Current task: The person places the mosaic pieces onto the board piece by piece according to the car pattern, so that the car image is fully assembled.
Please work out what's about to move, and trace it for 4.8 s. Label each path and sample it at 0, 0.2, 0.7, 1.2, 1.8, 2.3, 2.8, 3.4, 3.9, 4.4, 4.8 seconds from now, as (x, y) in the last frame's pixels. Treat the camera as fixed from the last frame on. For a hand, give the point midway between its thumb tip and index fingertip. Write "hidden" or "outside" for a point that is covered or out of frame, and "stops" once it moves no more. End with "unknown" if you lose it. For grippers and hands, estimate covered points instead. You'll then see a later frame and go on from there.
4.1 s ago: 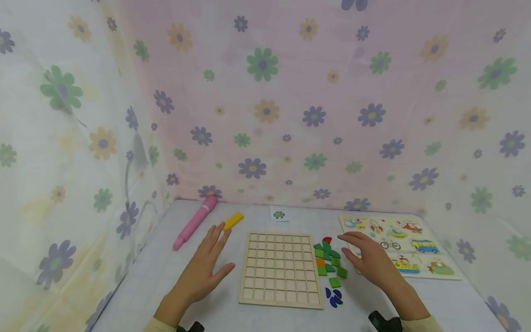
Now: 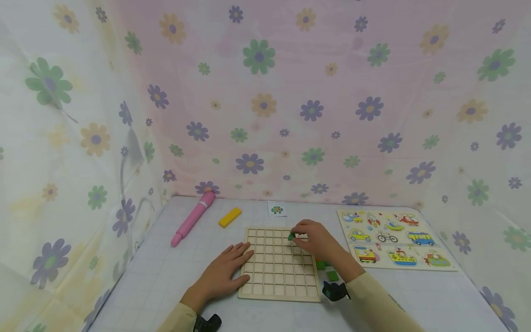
dark green quarter-circle mosaic piece: (291, 237) (287, 238) (274, 241) (269, 246) stops
right hand: (296, 239) (292, 240) (279, 243) (274, 248) (273, 251) (273, 252) (285, 245) (306, 241) (321, 245) (323, 248) (321, 249)

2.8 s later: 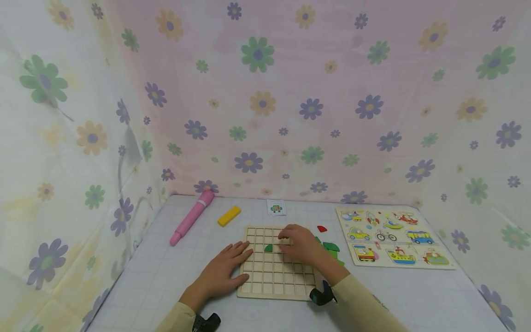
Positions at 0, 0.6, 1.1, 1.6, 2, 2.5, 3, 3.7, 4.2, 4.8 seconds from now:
light green square mosaic piece: (316, 246) (316, 246) (316, 246) (316, 246) (316, 246) (316, 246) (315, 245) (312, 241) (306, 241) (301, 241)
dark green quarter-circle mosaic piece: (326, 244) hidden hidden (322, 242) (321, 242) (315, 237) stops
right hand: (284, 244) (305, 240) (320, 244) (322, 247) (321, 248) (320, 248) (320, 248) (316, 244) (311, 244) (305, 244)

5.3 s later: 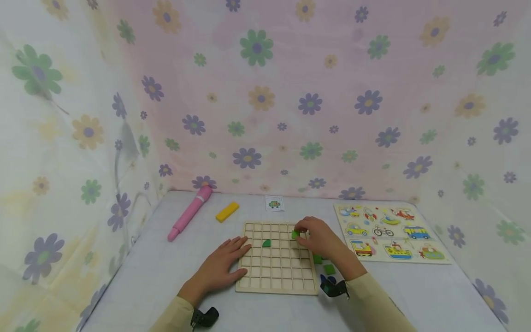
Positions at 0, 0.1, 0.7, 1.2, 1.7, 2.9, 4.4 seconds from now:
light green square mosaic piece: (295, 234) (295, 234) (288, 236) (283, 238) (276, 241) stops
right hand: (299, 238) (299, 237) (292, 240) (286, 242) (281, 244) (279, 245) (314, 236)

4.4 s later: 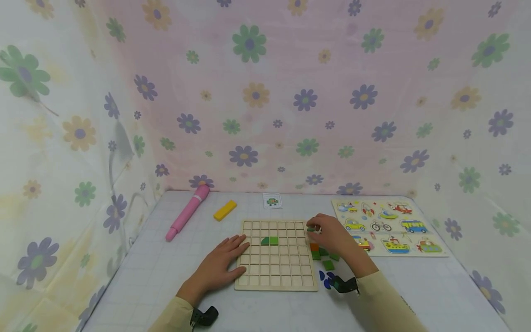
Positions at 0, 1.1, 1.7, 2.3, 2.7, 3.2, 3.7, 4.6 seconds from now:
dark green quarter-circle mosaic piece: hidden (320, 236) (320, 234) (316, 232) (312, 231) (308, 230) (301, 231) (290, 233)
right hand: (312, 232) (321, 242) (320, 239) (316, 237) (313, 236) (309, 235) (303, 235) (291, 238)

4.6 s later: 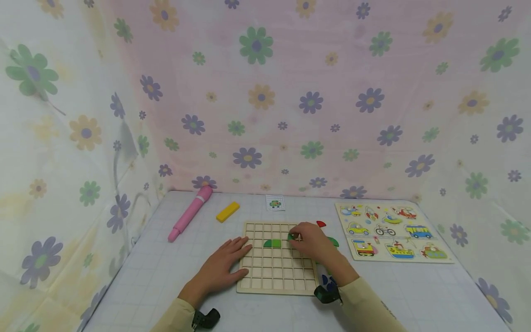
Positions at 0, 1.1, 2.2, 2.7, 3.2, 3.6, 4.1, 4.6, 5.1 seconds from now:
dark green quarter-circle mosaic piece: (334, 242) (334, 242) (334, 242) (334, 242) (334, 242) (334, 242) (331, 238) (327, 235) (324, 238)
right hand: (294, 241) (289, 245) (291, 243) (305, 238) (326, 234) (332, 238) (330, 242) stops

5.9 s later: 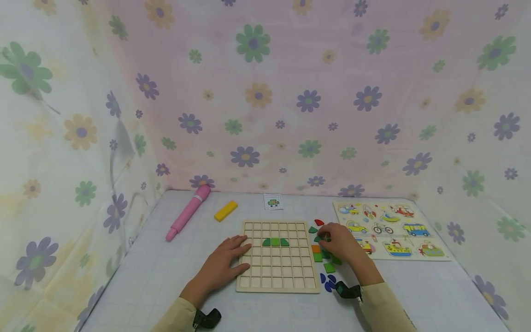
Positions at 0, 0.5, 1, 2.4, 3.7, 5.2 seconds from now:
dark green quarter-circle mosaic piece: (319, 239) (317, 236) (316, 231) (273, 230) (260, 244) (260, 244)
right hand: (323, 241) (323, 239) (320, 236) (278, 233) (263, 246) (284, 228)

